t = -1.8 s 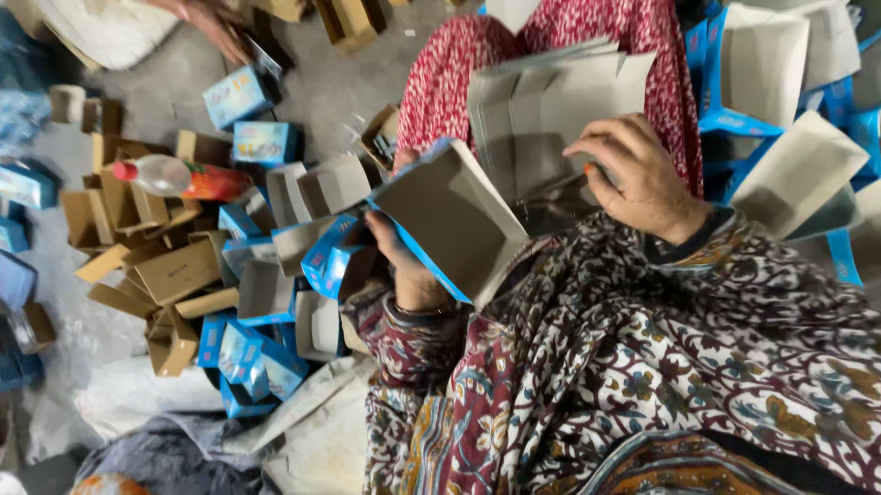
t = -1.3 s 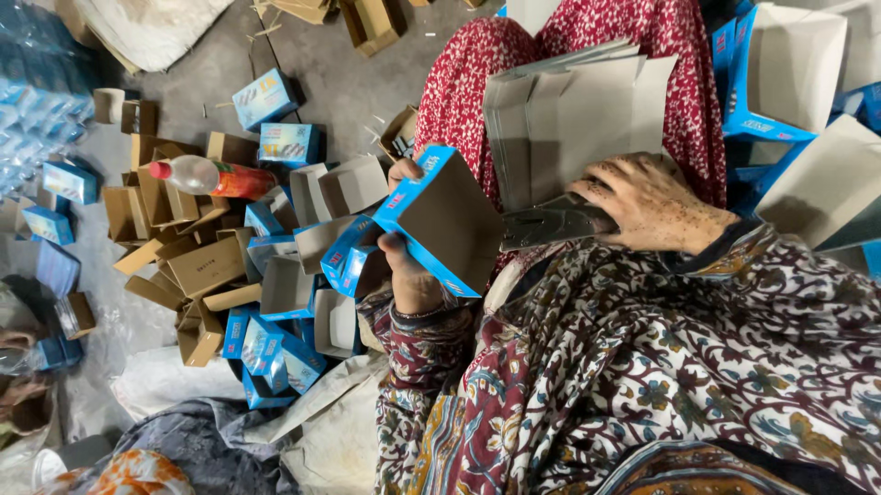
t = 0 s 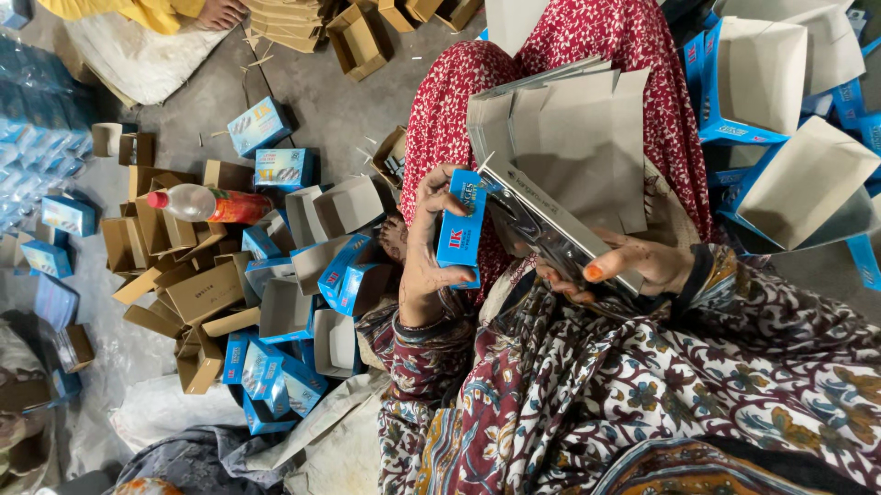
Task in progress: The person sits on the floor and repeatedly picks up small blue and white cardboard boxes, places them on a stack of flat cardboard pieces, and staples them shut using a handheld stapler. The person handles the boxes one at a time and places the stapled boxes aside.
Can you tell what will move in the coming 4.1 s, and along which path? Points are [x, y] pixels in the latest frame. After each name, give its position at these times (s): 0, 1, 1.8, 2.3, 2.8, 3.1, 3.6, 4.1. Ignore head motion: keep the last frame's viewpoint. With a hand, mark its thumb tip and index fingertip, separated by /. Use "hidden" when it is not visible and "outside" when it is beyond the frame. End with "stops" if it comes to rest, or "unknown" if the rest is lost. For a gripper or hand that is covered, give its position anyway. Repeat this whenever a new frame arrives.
metal handheld stapler: [557, 230] [538, 259] [540, 250] [596, 178] [639, 138] [633, 145] [546, 188] hidden
blue and white cardboard box: [463, 223] [460, 213] [454, 191] [691, 108] [774, 83] stops
blue and white cardboard box: [567, 144] [567, 144] [567, 144] [553, 135] [549, 143] [552, 151] [392, 161] [513, 216]
left hand: [470, 283]/[461, 213] [459, 271]/[468, 181] [443, 225]/[426, 150] [572, 196]/[543, 122] [583, 217]/[568, 153] [575, 202]/[551, 140] [347, 198]/[320, 184] [451, 216]/[425, 176]
right hand: [595, 273]/[533, 255] [589, 321]/[527, 286] [562, 308]/[527, 281] [590, 228]/[576, 214] [611, 195]/[621, 147] [605, 200]/[613, 151] [564, 212]/[578, 169] [589, 160]/[564, 124]

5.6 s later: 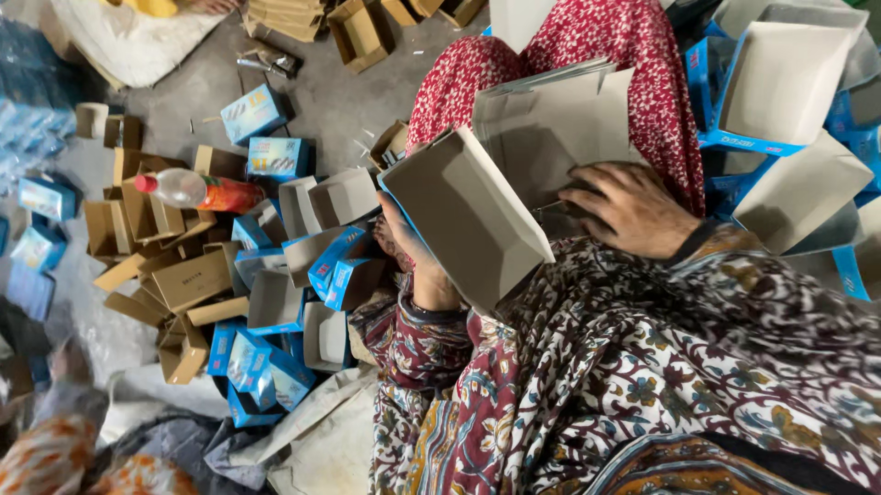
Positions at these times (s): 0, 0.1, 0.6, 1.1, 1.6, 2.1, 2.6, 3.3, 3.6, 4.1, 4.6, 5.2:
metal handheld stapler: [567, 217] [567, 217] [562, 223] [573, 221] [546, 230] [538, 251] [522, 263] [530, 229] hidden hidden hidden hidden
blue and white cardboard box: [464, 220] [459, 215] [439, 231] [450, 220] [467, 220] [456, 223] [445, 216] [392, 154] [516, 175] [548, 227] [557, 249] [525, 218]
left hand: [381, 188]/[423, 145] [377, 189]/[417, 143] [384, 236]/[424, 181] [439, 270]/[451, 194] [475, 280]/[470, 204] [458, 278]/[462, 184] [445, 277]/[456, 184] [383, 243]/[267, 200] [505, 266]/[404, 206] [498, 208]/[494, 155] [492, 229]/[515, 198] [465, 172]/[475, 164]
right hand: [584, 223]/[566, 187] [595, 237]/[572, 191] [604, 242]/[585, 188] [625, 288]/[547, 242] [585, 291]/[535, 268] [578, 317]/[527, 283] [553, 322]/[531, 309] [551, 257]/[545, 194] [585, 199]/[592, 131] [574, 181]/[569, 155] [566, 182]/[545, 174] [542, 172]/[516, 165]

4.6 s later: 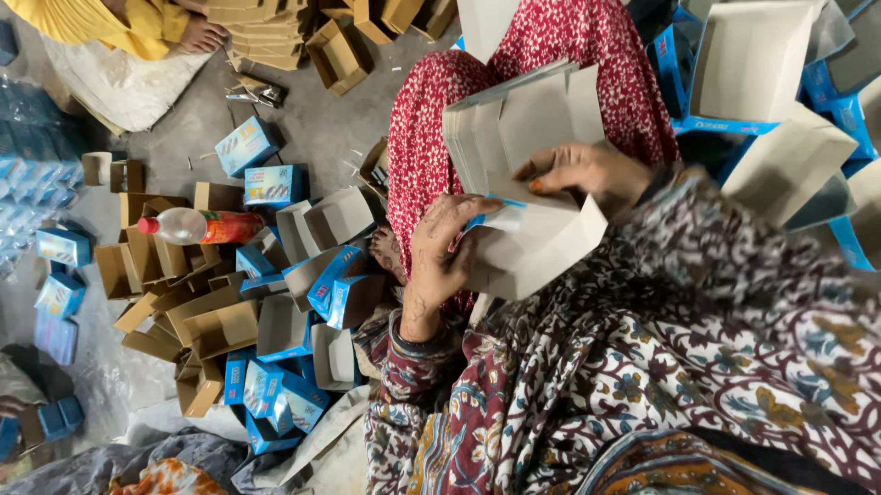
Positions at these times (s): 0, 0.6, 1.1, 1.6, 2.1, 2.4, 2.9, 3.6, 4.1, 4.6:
metal handheld stapler: hidden hidden hidden [538, 219] [540, 226] [528, 220] [556, 196] [527, 221] [512, 219] [517, 237]
blue and white cardboard box: [534, 245] [497, 218] [507, 239] [440, 237] [413, 239] [396, 237] [395, 243] [430, 230] [440, 228] [428, 209]
left hand: [470, 232]/[485, 200] [436, 180]/[446, 170] [451, 206]/[466, 190] [367, 226]/[412, 186] [338, 236]/[383, 189] [368, 263]/[386, 201] [390, 291]/[395, 216] [451, 291]/[433, 220] [467, 286]/[441, 214] [443, 273]/[433, 172]
right hand: [539, 178]/[518, 172] [506, 173]/[483, 167] [475, 205]/[483, 190] [519, 167]/[513, 147] [568, 246]/[544, 187] [562, 240]/[559, 189] [593, 234]/[549, 199] [586, 269]/[526, 255] [556, 268]/[525, 255] [564, 287]/[517, 269]

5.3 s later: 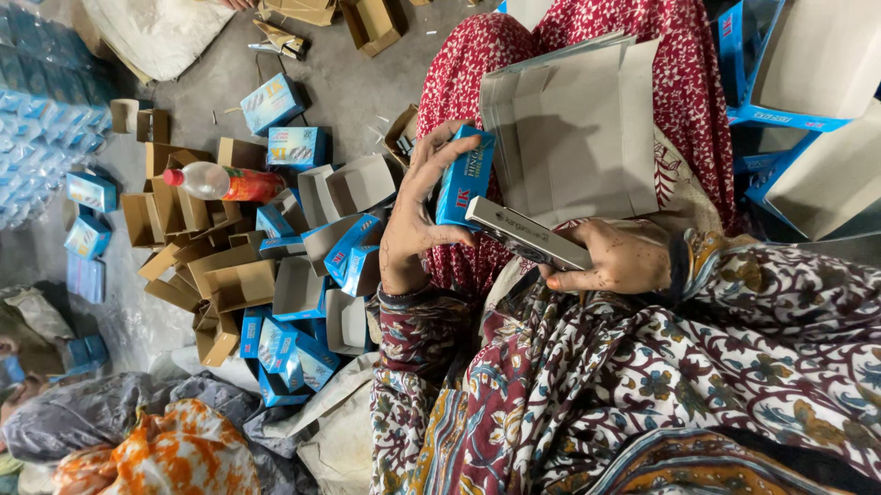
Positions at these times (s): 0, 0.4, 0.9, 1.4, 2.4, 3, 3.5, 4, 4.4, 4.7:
metal handheld stapler: [530, 238] [578, 203] [646, 115] [622, 123] [652, 142] hidden hidden [667, 165] [616, 187] [595, 196]
blue and white cardboard box: [467, 179] [518, 92] [761, 29] stops
blue and white cardboard box: [575, 131] [570, 128] [566, 126] [552, 131] [555, 145] [532, 176] [564, 208] [569, 204] [521, 194] [458, 174]
left hand: [470, 253]/[469, 147] [459, 165]/[405, 100] [578, 188]/[551, 127] [573, 187]/[576, 129] [522, 171]/[528, 158] [472, 199]/[442, 162] [497, 161]/[501, 142] [472, 192]/[490, 139] [416, 176]/[461, 124] [354, 170]/[395, 106]
right hand: [554, 289]/[547, 273] [577, 234]/[547, 210] [619, 178]/[625, 138] [600, 186]/[609, 143] [610, 197]/[626, 139] [607, 166]/[568, 114] [549, 156]/[551, 112] [522, 158]/[536, 143] [595, 136]/[600, 113] [638, 195]/[621, 159]

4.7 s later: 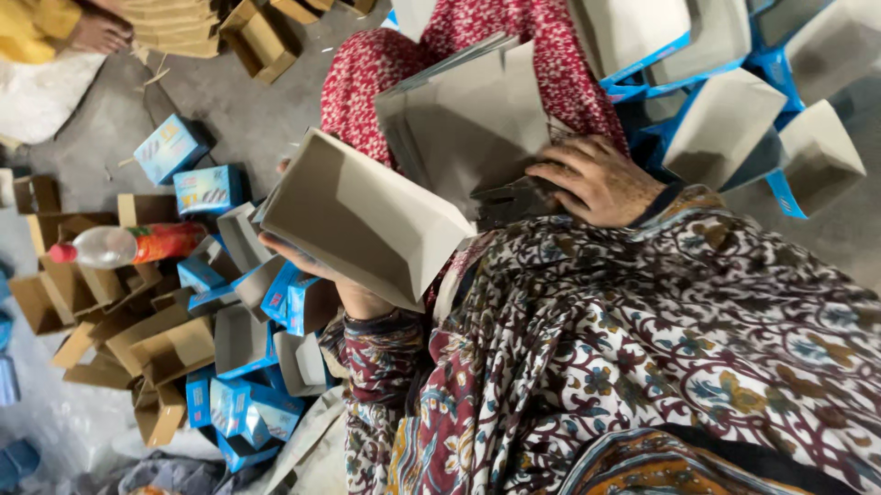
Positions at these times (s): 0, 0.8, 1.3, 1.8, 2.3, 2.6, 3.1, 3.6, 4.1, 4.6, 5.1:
metal handheld stapler: [516, 199] [570, 136] [489, 247] [478, 234] [469, 221] [485, 261] [481, 266] [459, 228] hidden hidden hidden
blue and white cardboard box: [365, 220] [364, 249] [358, 260] [389, 244] [402, 238] [387, 237] [391, 231] [300, 195] [466, 187] [435, 176] [445, 206]
left hand: [267, 232]/[296, 158] [288, 296]/[323, 213] [356, 334]/[357, 231] [423, 307]/[389, 223] [438, 299]/[401, 214] [412, 299]/[387, 209] [416, 302]/[393, 208] [315, 293]/[202, 281] [456, 270]/[395, 212] [398, 207]/[362, 168] [404, 226]/[374, 175]
right hand: [556, 190]/[531, 160] [597, 210]/[536, 141] [549, 298]/[474, 285] [516, 285]/[476, 276] [500, 286]/[476, 271] [535, 303]/[482, 288] [508, 308]/[495, 291] [491, 249]/[458, 191] [488, 164]/[491, 111] [459, 134]/[459, 119] [459, 142]/[457, 131]

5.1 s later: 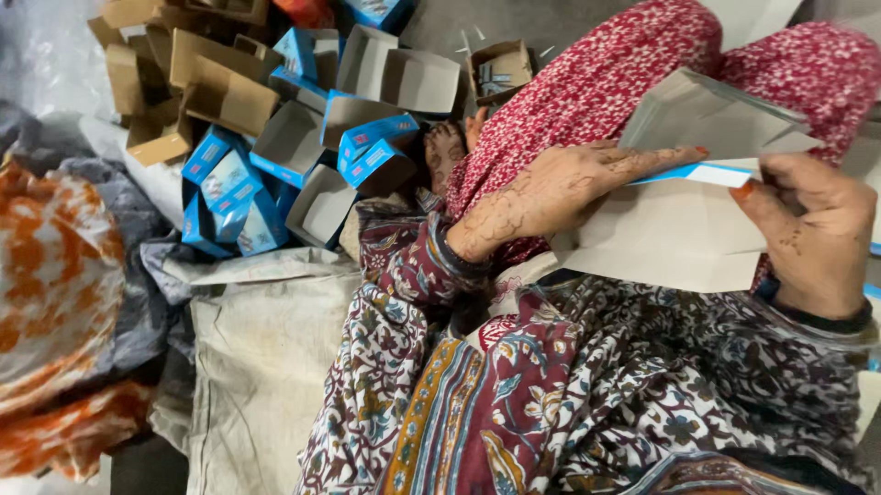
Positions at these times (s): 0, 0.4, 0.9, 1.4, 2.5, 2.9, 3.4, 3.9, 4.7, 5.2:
metal handheld stapler: hidden hidden hidden hidden [631, 260] [623, 250] [654, 270] [655, 256] [618, 275] [610, 263]
blue and white cardboard box: [668, 223] [670, 259] [655, 255] [657, 256] [589, 201] [602, 188] [595, 192] [608, 206] [615, 192] [634, 188]
left hand: [614, 201]/[693, 147] [630, 220]/[705, 183] [614, 211]/[649, 177] [663, 188]/[672, 172] [551, 138]/[607, 132] [579, 205]/[606, 150] [565, 245]/[597, 175] [580, 268]/[607, 197] [578, 244]/[633, 161] [597, 242]/[645, 164]
right hand: [735, 191]/[740, 182] [725, 191]/[705, 172] [766, 230]/[721, 189] [679, 218]/[703, 212] [648, 289]/[663, 230] [650, 295]/[662, 237] [696, 353]/[617, 275] [661, 330]/[610, 277] [626, 346]/[598, 299] [600, 330]/[590, 306]

